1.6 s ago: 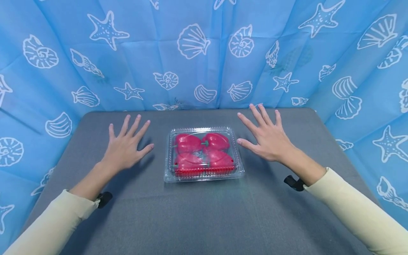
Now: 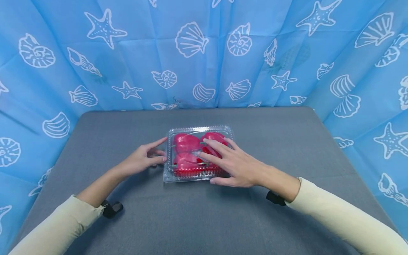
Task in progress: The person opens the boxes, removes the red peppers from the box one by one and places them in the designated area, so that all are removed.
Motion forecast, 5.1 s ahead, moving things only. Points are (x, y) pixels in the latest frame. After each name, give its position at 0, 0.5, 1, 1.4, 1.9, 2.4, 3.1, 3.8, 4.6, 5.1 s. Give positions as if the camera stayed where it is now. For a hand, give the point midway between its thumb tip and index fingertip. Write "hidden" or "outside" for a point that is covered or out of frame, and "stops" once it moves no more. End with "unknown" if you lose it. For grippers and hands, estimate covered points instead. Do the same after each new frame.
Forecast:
left hand: (169, 147) (168, 147) (167, 150) (168, 152) (168, 152) (167, 152) (173, 161) (175, 165) (176, 163) (175, 161)
right hand: (209, 169) (202, 173) (196, 177) (193, 180) (190, 185) (188, 184) (187, 180) stops

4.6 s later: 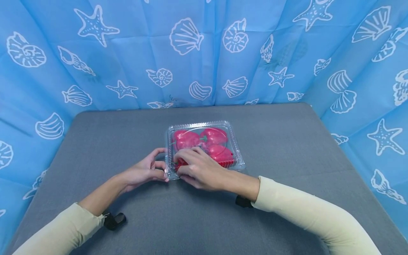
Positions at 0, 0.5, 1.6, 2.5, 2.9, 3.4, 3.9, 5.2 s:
right hand: (183, 178) (183, 178) (184, 178) (182, 178) (181, 179) (185, 176) (197, 170) (221, 162)

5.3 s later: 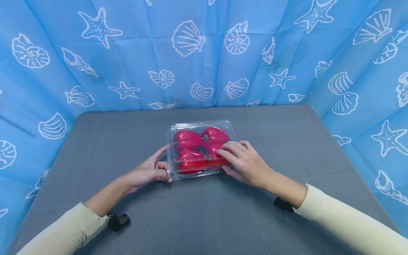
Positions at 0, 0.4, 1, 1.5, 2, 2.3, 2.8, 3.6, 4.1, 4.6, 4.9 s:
right hand: (224, 163) (227, 159) (228, 160) (230, 159) (230, 159) (230, 159) (230, 160) (231, 161) (231, 161) (232, 157) (236, 147)

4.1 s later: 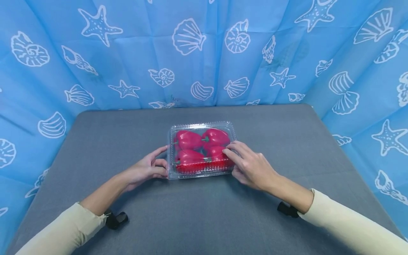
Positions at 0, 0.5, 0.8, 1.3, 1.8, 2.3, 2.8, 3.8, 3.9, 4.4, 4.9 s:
right hand: (231, 161) (233, 157) (236, 146) (241, 128) (243, 114) (243, 99) (239, 85) (236, 94) (236, 96) (237, 105) (237, 112)

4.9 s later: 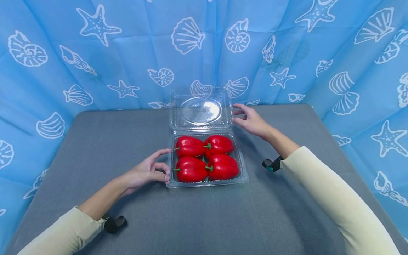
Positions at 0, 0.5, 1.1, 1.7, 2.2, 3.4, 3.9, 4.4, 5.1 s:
right hand: (237, 112) (233, 124) (228, 148) (225, 158) (225, 165) stops

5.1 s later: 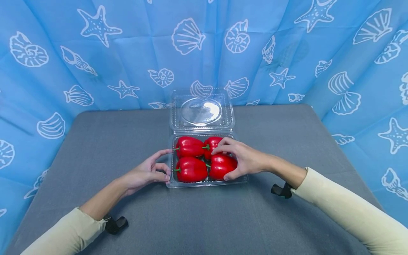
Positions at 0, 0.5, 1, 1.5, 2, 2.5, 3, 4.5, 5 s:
red bell pepper: (223, 166) (224, 166) (224, 165) (227, 162) (233, 154) (241, 137) (247, 128) (278, 123) (282, 125)
right hand: (222, 167) (223, 166) (223, 166) (225, 162) (231, 153) (240, 135) (248, 125) (281, 117) (287, 120)

